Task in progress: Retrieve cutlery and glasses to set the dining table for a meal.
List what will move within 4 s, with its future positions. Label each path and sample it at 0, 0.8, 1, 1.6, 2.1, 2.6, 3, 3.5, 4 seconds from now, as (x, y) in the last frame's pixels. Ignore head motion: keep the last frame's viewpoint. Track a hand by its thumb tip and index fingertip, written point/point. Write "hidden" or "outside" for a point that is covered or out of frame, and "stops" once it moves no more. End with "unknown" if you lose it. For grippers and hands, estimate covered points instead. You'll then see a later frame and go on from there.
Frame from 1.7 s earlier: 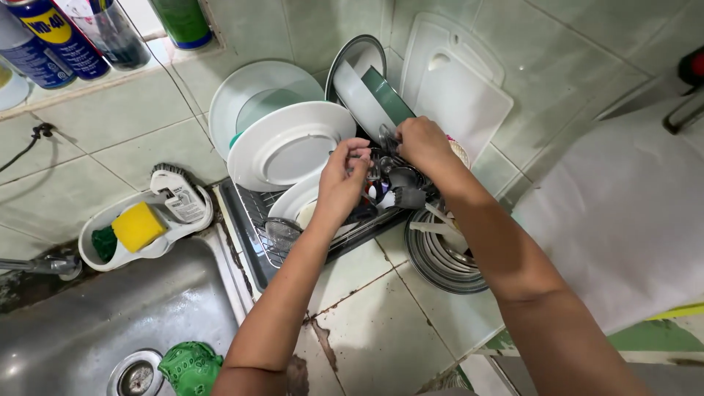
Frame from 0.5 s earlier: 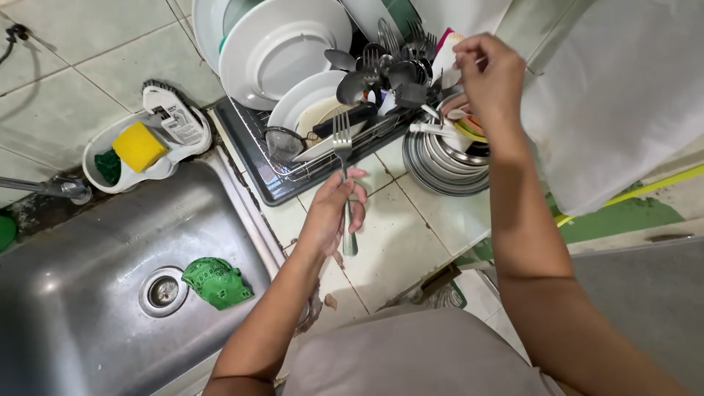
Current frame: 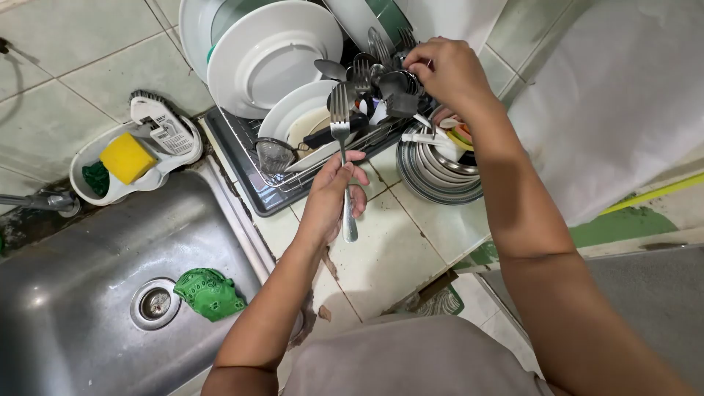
silver fork: (344, 162) (339, 152) (336, 152) (346, 230) outside outside outside hidden hidden
silver spoon: hidden (394, 80) (407, 44) (405, 279) outside outside outside hidden hidden
left hand: (348, 166)/(362, 157) (344, 153)/(357, 146) (341, 154)/(354, 146) (351, 229)/(365, 229) outside outside outside unknown
right hand: (413, 66)/(408, 62) (405, 70)/(401, 63) (426, 32)/(416, 18) (420, 220)/(418, 213) outside outside outside unknown

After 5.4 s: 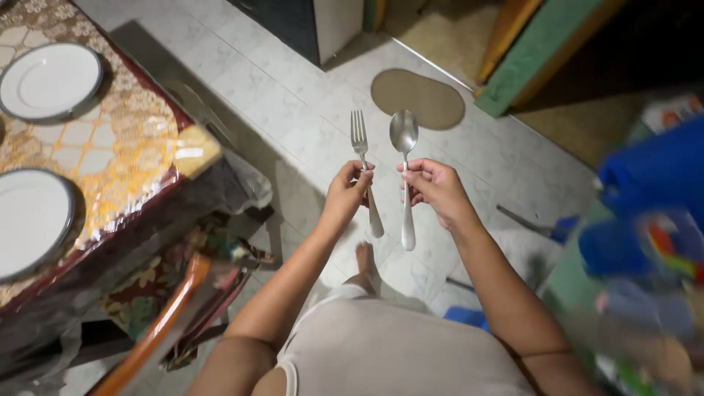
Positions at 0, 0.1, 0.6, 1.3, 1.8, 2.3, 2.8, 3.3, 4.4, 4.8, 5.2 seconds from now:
silver fork: (365, 173) (361, 136) (287, 20) (128, 21) (73, 50) (94, 96) (100, 104) (92, 89) hidden hidden hidden
silver spoon: (406, 178) (401, 136) (311, 10) outside (67, 34) (86, 94) (88, 94) (69, 68) hidden hidden hidden
left hand: (370, 170)/(373, 167) (366, 138)/(368, 137) (288, 16)/(289, 18) (120, 16)/(121, 22) (73, 47)/(72, 57) (94, 94)/(96, 102) (101, 101)/(103, 111) (91, 93)/(88, 104) (399, 161)/(399, 172) (448, 336)/(448, 348) outside
right hand: (408, 172)/(399, 168) (401, 132)/(395, 131) (309, 2)/(305, 7) outside (56, 31)/(58, 38) (79, 95)/(84, 98) (86, 95)/(84, 96) (65, 75)/(56, 77) (339, 173)/(339, 185) (395, 383)/(394, 395) outside

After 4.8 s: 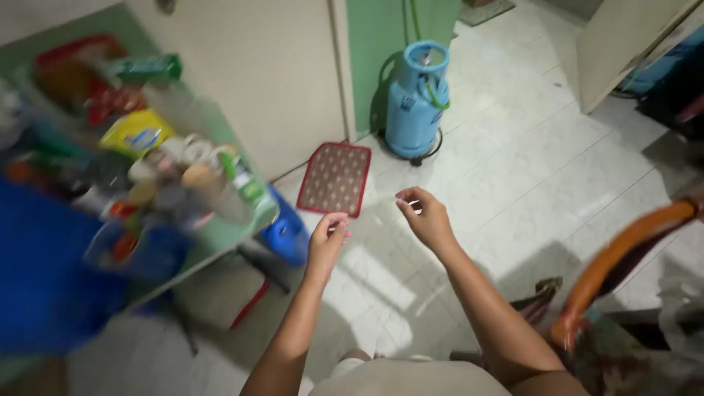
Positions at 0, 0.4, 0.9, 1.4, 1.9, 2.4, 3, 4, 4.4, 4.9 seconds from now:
left hand: (344, 225)/(346, 219) (400, 106)/(402, 104) (503, 25)/(506, 24) outside outside outside outside outside stops
right hand: (399, 204)/(401, 198) (452, 98)/(454, 96) (545, 10)/(545, 11) outside outside outside outside outside outside outside

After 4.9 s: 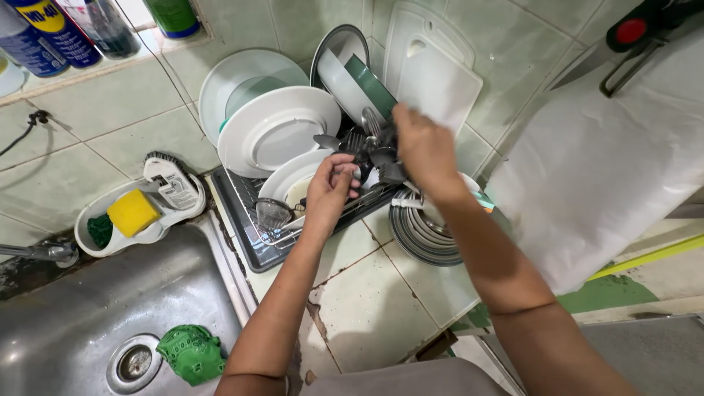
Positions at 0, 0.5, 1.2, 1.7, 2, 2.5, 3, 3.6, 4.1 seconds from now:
silver spoon: (394, 134) (375, 200) (333, 176) (336, 170) (330, 173) (341, 235) (407, 315) outside hidden
silver fork: hidden hidden hidden hidden (388, 106) (387, 215) (435, 326) outside hidden
left hand: (350, 170)/(353, 159) (371, 201)/(387, 197) (333, 174)/(348, 170) (337, 165)/(349, 161) (330, 169)/(344, 165) (336, 228)/(353, 228) (418, 329)/(431, 317) outside unknown
right hand: (407, 127)/(403, 120) (394, 126)/(393, 120) (398, 106)/(393, 106) (367, 137)/(385, 129) (393, 75)/(392, 67) (385, 149)/(378, 155) (450, 291)/(451, 271) outside unknown

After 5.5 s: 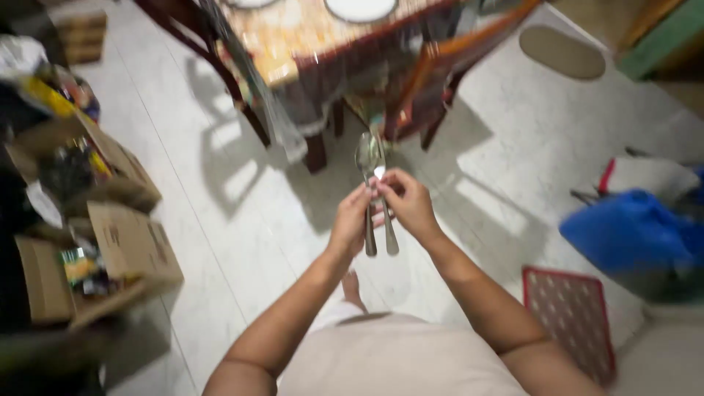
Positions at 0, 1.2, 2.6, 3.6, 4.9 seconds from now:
silver spoon: (368, 195) outside (361, 26) outside hidden
silver fork: (385, 196) outside (350, 21) outside hidden
left hand: (367, 191)/(377, 181) outside (354, 37)/(352, 39) (347, 25)/(346, 26) (553, 183)/(563, 186)
right hand: (380, 187)/(380, 185) outside (358, 24)/(359, 27) (363, 5)/(367, 4) (580, 217)/(590, 218)

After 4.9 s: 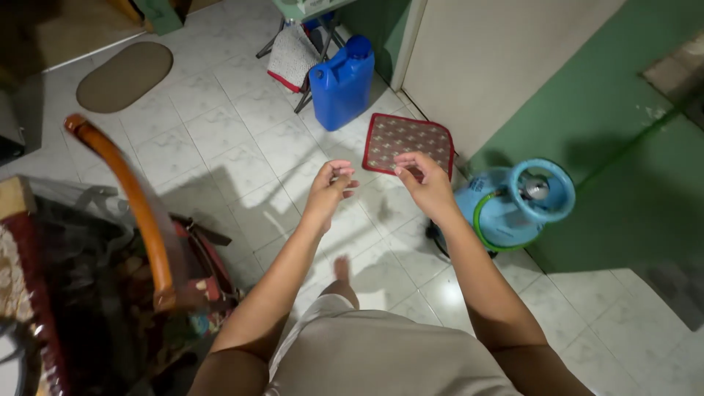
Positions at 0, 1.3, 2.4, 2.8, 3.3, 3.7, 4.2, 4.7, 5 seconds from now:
frosted drinking glass: hidden outside outside outside outside outside (178, 11) (41, 52) outside
left hand: (347, 174)/(349, 164) outside outside outside outside outside (195, 3)/(144, 14) (59, 40)/(4, 62) outside
right hand: (398, 169)/(398, 160) outside outside outside outside outside outside (62, 15)/outside outside

